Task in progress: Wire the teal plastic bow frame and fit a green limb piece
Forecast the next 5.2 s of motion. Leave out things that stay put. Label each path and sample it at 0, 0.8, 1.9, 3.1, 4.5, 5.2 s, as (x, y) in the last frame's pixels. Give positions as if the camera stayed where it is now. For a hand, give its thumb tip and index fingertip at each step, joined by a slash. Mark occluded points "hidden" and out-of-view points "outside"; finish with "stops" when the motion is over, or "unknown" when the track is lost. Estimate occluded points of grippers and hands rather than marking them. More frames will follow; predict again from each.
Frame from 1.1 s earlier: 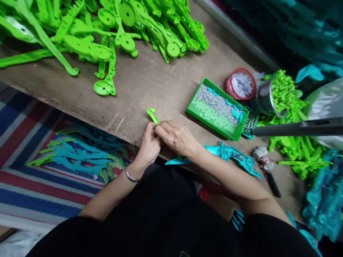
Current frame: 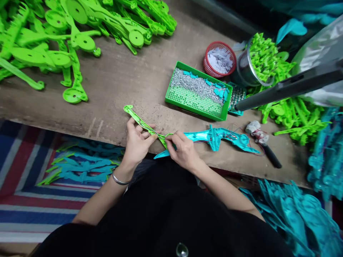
green plastic bow limb piece: (148, 129) (147, 130) (152, 130) (152, 129) (152, 126) (161, 129)
teal plastic bow frame: (209, 136) (209, 136) (210, 136) (212, 134) (208, 134) (205, 129)
left hand: (159, 135)/(140, 119) (160, 134)/(122, 113) (177, 155)/(175, 135) (177, 150)/(183, 137) (176, 146)/(184, 134) (212, 63)/(210, 69)
right hand: (168, 140)/(165, 142) (169, 142)/(167, 144) (182, 136)/(180, 139) (192, 137)/(187, 137) (202, 133)/(198, 135) (206, 131)/(202, 132)

